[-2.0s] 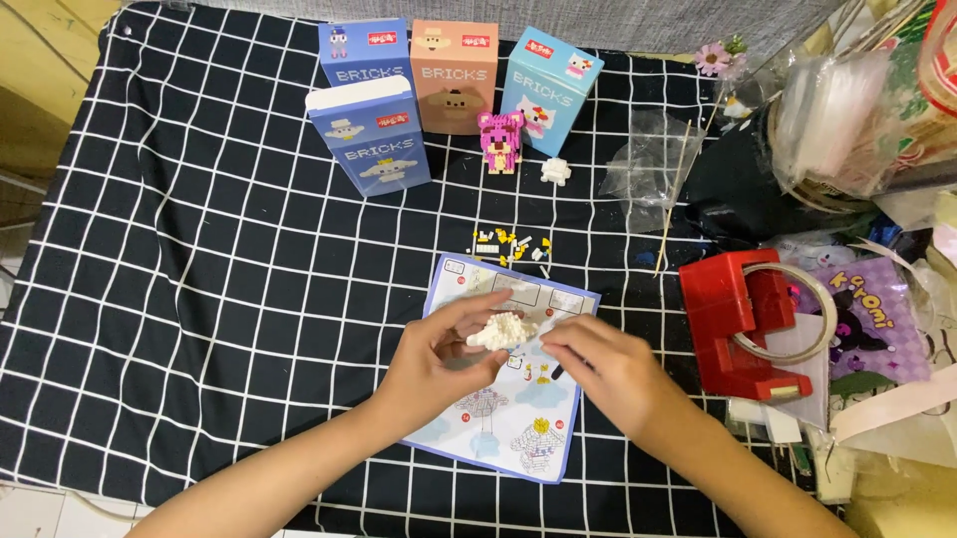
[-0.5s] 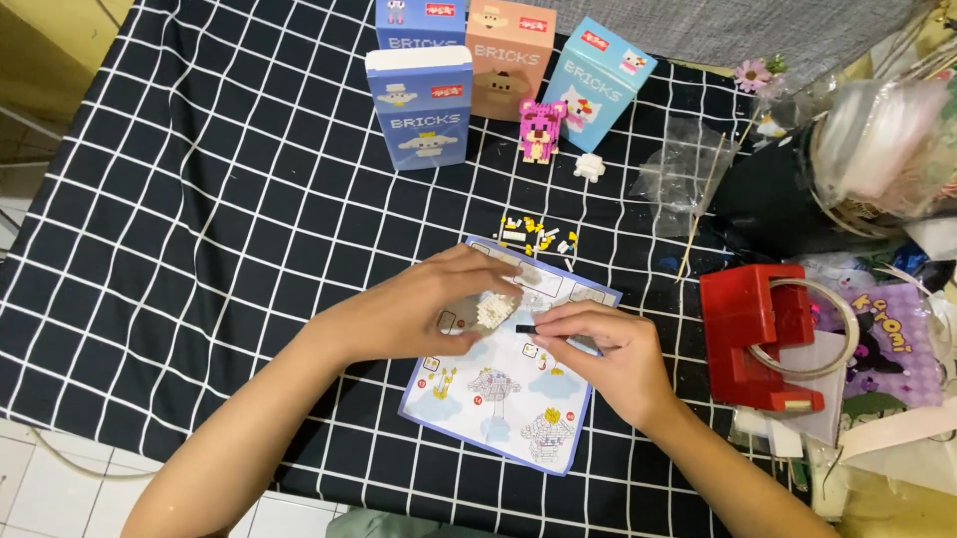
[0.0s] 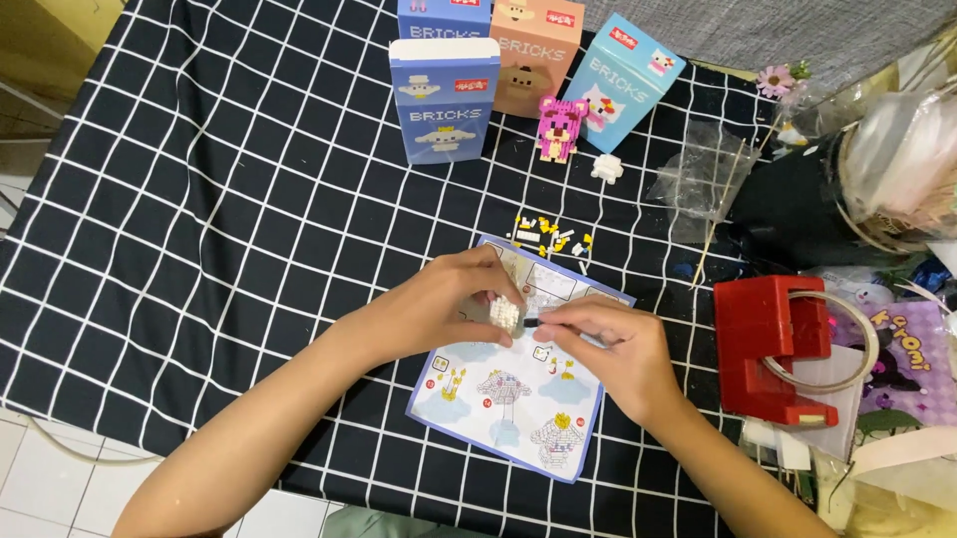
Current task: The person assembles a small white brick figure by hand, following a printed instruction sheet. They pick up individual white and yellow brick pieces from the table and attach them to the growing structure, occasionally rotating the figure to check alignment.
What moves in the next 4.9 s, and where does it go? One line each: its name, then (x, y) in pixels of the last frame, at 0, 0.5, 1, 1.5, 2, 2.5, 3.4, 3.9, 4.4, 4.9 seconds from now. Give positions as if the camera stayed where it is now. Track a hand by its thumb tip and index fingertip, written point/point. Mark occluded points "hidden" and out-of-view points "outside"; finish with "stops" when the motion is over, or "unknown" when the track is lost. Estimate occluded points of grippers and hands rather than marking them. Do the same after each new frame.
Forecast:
black brick separator tool: (549, 326) (547, 335) (523, 326) (524, 326) (549, 335) (524, 332) stops
right hand: (547, 330)/(539, 316) (536, 333)/(524, 328) (556, 347)/(524, 323) (538, 336)/(526, 335) (534, 330)/(527, 329) (536, 345)/(528, 337) (536, 356)/(526, 341) stops

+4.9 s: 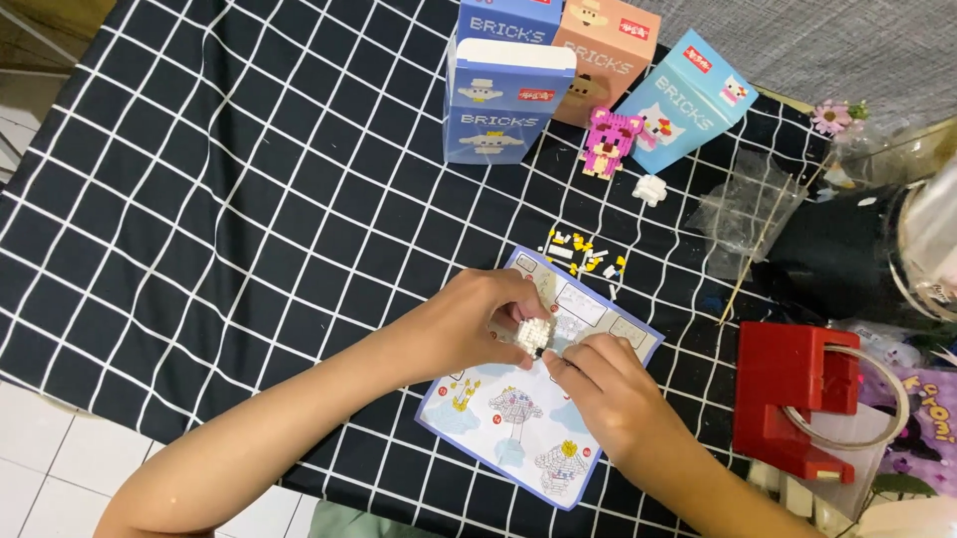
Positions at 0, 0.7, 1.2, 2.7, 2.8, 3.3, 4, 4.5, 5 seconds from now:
white brick figure: (534, 335) (537, 336) (537, 336) (550, 333) (552, 325) (567, 368) (573, 395) (573, 393) (574, 402)
black brick separator tool: (541, 353) (539, 352) (539, 354) (559, 343) (564, 340) (594, 370) (597, 391) (598, 388) (644, 407)
left hand: (530, 371)/(541, 329) (530, 361)/(548, 332) (533, 362)/(552, 333) (544, 350)/(569, 324) (549, 343)/(570, 315) (552, 374)/(578, 351) (560, 405)/(577, 385) (561, 402)/(578, 385) (563, 429)/(571, 401)
right hand: (564, 386)/(546, 360) (564, 375)/(545, 361) (563, 385)/(542, 361) (567, 373)/(561, 354) (565, 368)/(569, 347) (603, 389)/(605, 369) (603, 405)/(610, 390) (606, 406)/(608, 390) (641, 418)/(652, 408)

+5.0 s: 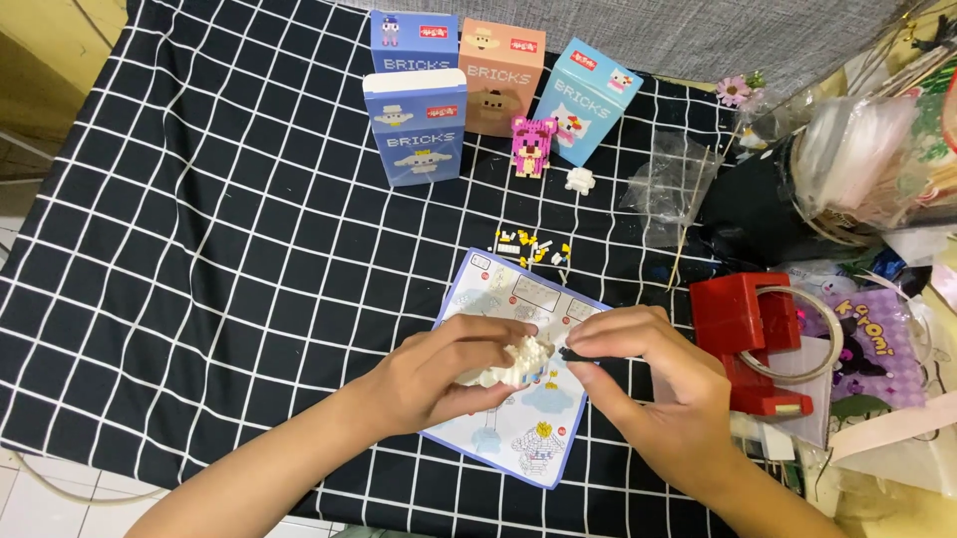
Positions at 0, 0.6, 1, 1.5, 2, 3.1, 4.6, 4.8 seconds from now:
white brick figure: (514, 363) (525, 356) (490, 333) (491, 361) (498, 342) stops
left hand: (511, 391)/(508, 361) (501, 381)/(504, 364) (482, 331)/(499, 320) (482, 379)/(501, 338) (486, 368)/(504, 338) (496, 375)/(502, 336) (500, 370)/(511, 341) (500, 369)/(510, 342)
right hand: (573, 365)/(579, 353) (573, 368)/(575, 356) (575, 342)/(574, 338) (557, 362)/(556, 368) (562, 347)/(562, 351) (537, 348)/(516, 347) (526, 349)/(515, 353) (524, 354)/(510, 355)

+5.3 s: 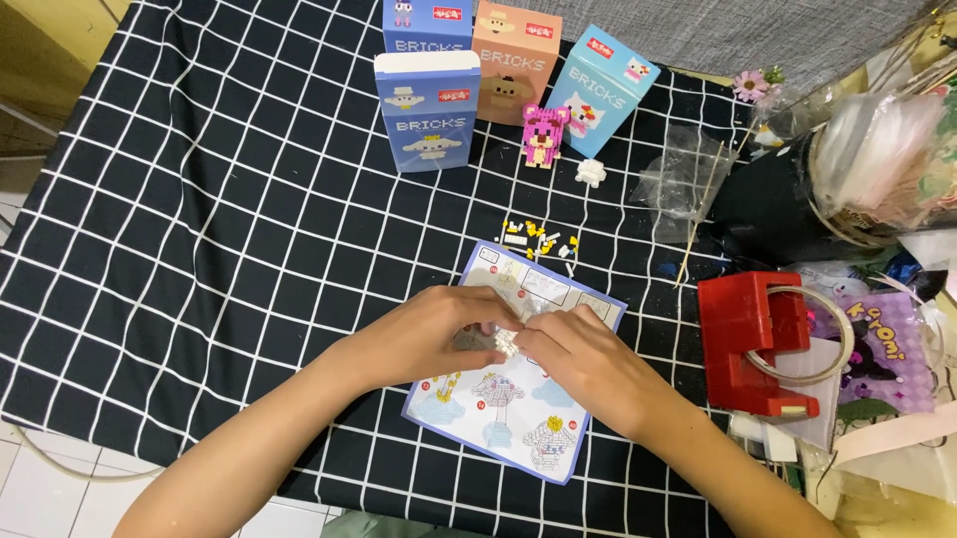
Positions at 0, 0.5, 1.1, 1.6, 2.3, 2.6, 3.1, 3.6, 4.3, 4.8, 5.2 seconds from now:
right hand: (539, 355)/(518, 349) (540, 355)/(521, 347) (529, 357)/(522, 353) (537, 348)/(529, 354) (534, 352)/(521, 353) (545, 392)/(541, 382) (552, 389)/(543, 387) (534, 358)/(524, 344) (528, 355)/(528, 338) (534, 339)/(533, 317) (532, 338)/(525, 312)

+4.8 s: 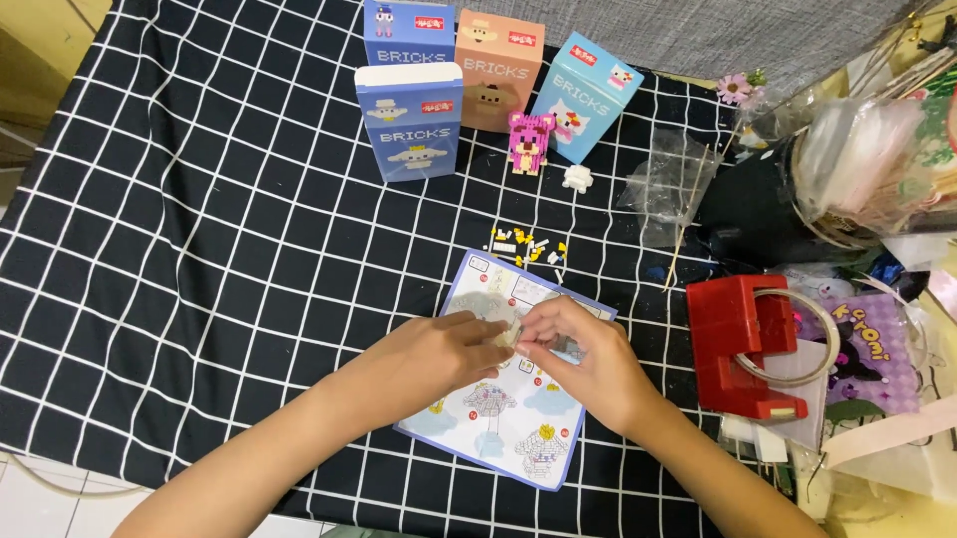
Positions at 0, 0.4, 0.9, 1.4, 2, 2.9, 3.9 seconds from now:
white brick figure: (505, 338) (503, 340) (502, 350) (500, 343) (486, 299) (484, 284) (508, 336)
left hand: (492, 374)/(506, 359) (493, 370)/(505, 356) (491, 369)/(502, 341) (492, 366)/(500, 326) (485, 322)/(482, 284) (487, 306)/(490, 263) (515, 360)/(530, 314)
right hand: (524, 348)/(522, 327) (522, 348)/(514, 322) (528, 348)/(525, 323) (554, 335)/(548, 338) (577, 328)/(570, 332) (554, 328)/(554, 333) (546, 367)/(537, 356)

